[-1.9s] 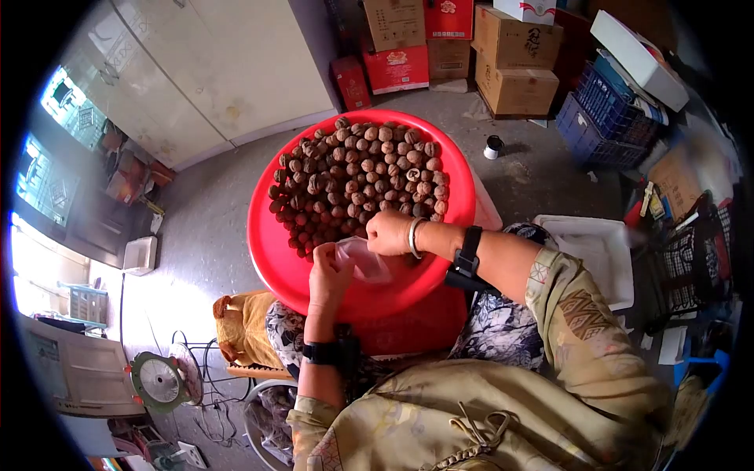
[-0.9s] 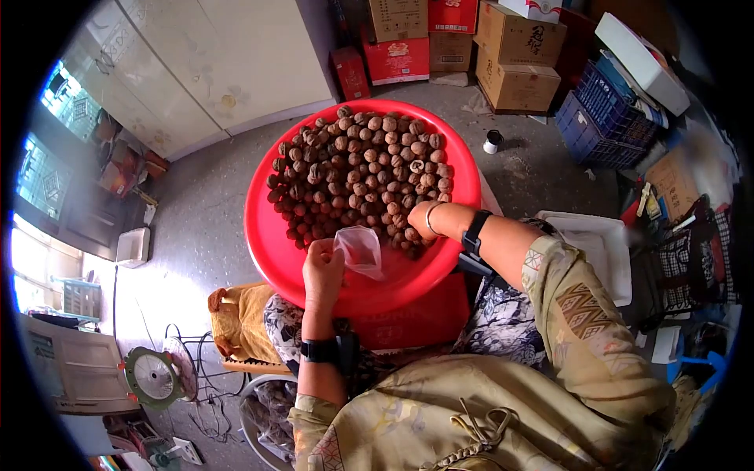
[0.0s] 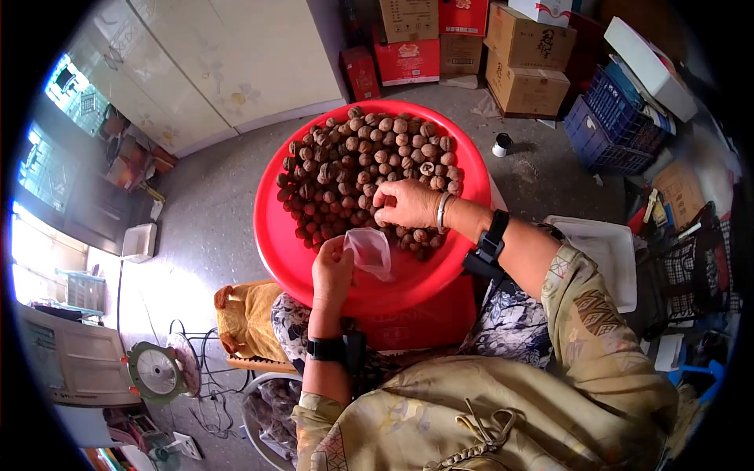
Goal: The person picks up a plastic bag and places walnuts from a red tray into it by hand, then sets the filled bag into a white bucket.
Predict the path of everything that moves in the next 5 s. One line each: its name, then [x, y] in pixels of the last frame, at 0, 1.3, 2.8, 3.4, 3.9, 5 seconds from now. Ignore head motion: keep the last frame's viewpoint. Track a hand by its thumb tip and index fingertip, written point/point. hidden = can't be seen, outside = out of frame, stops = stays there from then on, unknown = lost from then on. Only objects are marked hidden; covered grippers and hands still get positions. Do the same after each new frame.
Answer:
brown walnut: [382, 218] [365, 254] hidden hidden hidden hidden
right hand: [380, 214]/[379, 203] [432, 253]/[416, 244] [376, 230]/[380, 223] [417, 238]/[398, 235] [425, 247]/[403, 238] [428, 253]/[423, 251]

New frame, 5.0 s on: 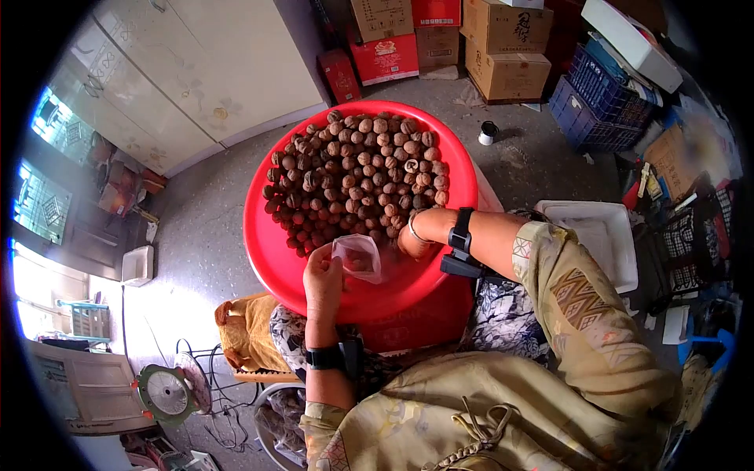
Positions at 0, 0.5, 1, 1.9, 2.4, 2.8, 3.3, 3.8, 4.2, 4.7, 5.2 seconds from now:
small translucent plastic bag: [357, 257] [353, 258] [354, 260] [353, 259] [353, 257] [353, 257] [354, 258] [355, 259] [355, 259] [354, 259] [336, 257]
left hand: [338, 253]/[336, 243] [333, 252]/[332, 243] [334, 251]/[333, 244] [333, 252]/[332, 243] [331, 255]/[331, 244] [332, 254]/[331, 244] [333, 252]/[333, 244] [335, 250]/[334, 244] [336, 251]/[333, 242] [334, 255]/[333, 243] [312, 260]/[307, 245]
right hand: [419, 252]/[415, 250] [419, 251]/[413, 252] [429, 253]/[429, 251] [353, 223]/[360, 218] [400, 236]/[395, 239] [429, 234]/[426, 232] [426, 236]/[423, 233] [431, 240]/[425, 239] [398, 238]/[401, 233] [359, 222]/[368, 220] [392, 225]/[390, 225]

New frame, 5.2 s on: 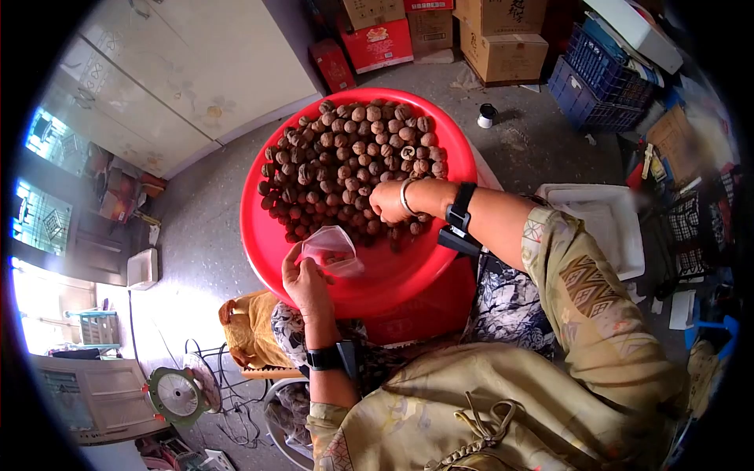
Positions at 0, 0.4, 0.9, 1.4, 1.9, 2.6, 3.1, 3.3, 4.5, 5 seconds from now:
small translucent plastic bag: [333, 251] [331, 252] [337, 250] [344, 249] [347, 248] stops
left hand: [309, 256]/[303, 240] [307, 256]/[297, 241] [314, 251]/[309, 237] [320, 251]/[314, 237] [325, 249]/[320, 234] stops
right hand: [390, 215]/[387, 215] [396, 235]/[386, 235] [407, 249]/[393, 243] [412, 259]/[412, 252] [372, 227]/[379, 217] [419, 225]/[410, 221] [421, 237]/[423, 230] [426, 236]/[428, 229] [378, 190]/[382, 185] [386, 200]/[393, 189]

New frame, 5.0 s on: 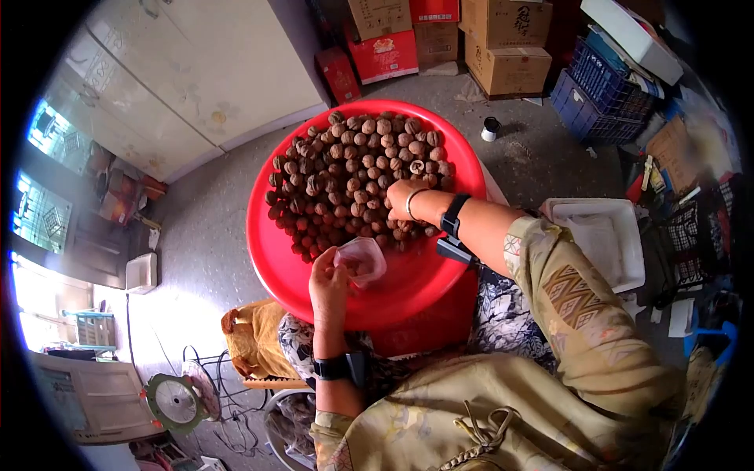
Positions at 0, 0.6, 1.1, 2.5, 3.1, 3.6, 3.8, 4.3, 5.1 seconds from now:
small translucent plastic bag: [360, 261] [363, 262] [359, 262] [331, 263] [342, 261] stops
left hand: [340, 261]/[334, 246] [343, 265]/[336, 247] [340, 262]/[334, 247] [311, 269]/[299, 257] [322, 265]/[312, 250] [328, 262]/[319, 249] stops
right hand: [395, 214]/[401, 202] [401, 211]/[406, 202] [387, 205]/[391, 197] [386, 278]/[370, 273] [405, 277]/[407, 272] [359, 235]/[362, 227] [338, 228]/[337, 221] [386, 247]/[380, 249] [391, 267]/[377, 263]

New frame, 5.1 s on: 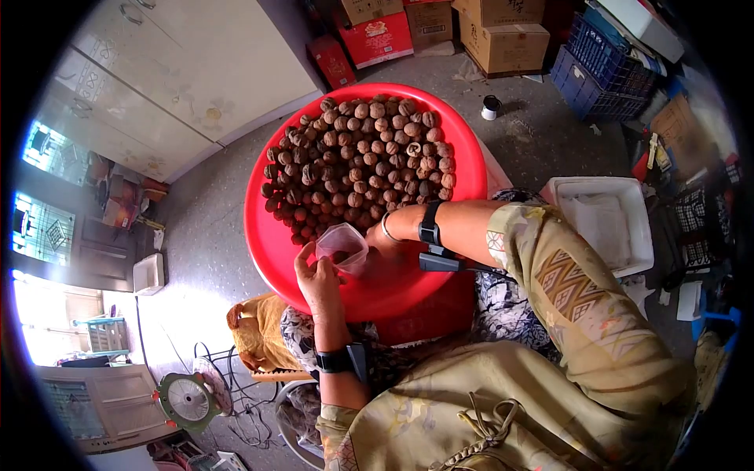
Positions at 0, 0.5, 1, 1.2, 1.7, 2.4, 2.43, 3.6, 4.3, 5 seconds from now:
left hand: [324, 256]/[314, 241] [325, 254]/[314, 240] [329, 254]/[321, 240] [327, 254]/[319, 238] [329, 254]/[319, 237] [335, 245]/[333, 237] [336, 245]/[333, 237] [335, 248]/[329, 238] [337, 252]/[329, 237] [337, 254]/[329, 236]
right hand: [391, 253]/[376, 250] [407, 263]/[390, 260] [398, 282]/[382, 280] [394, 244]/[399, 232] [355, 232]/[365, 218] [352, 232]/[375, 229] [350, 231]/[372, 229] [402, 223]/[391, 216] [422, 245]/[425, 239] [413, 249]/[415, 247]

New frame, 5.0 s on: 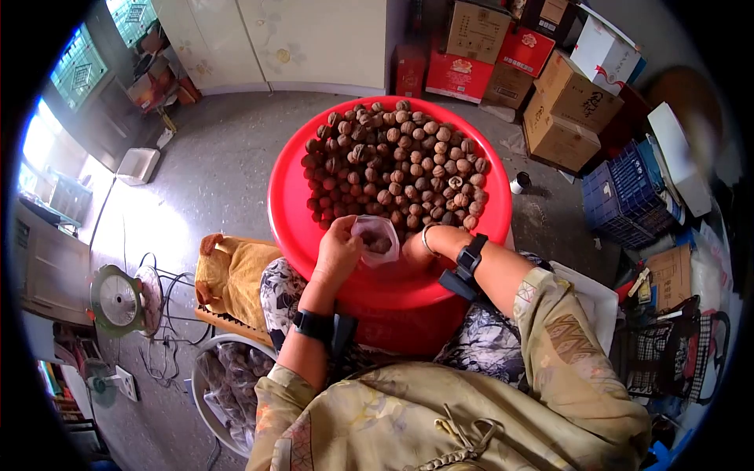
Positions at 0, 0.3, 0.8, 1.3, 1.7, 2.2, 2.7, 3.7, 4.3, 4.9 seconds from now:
right hand: [418, 265]/[418, 264] [403, 225]/[403, 222] [387, 192]/[399, 207] [383, 217]/[383, 210] [474, 182]/[476, 177] [475, 203]/[475, 193] [396, 206]/[395, 195] [472, 191]/[474, 184] [492, 164]/[500, 159] [494, 175]/[501, 171]

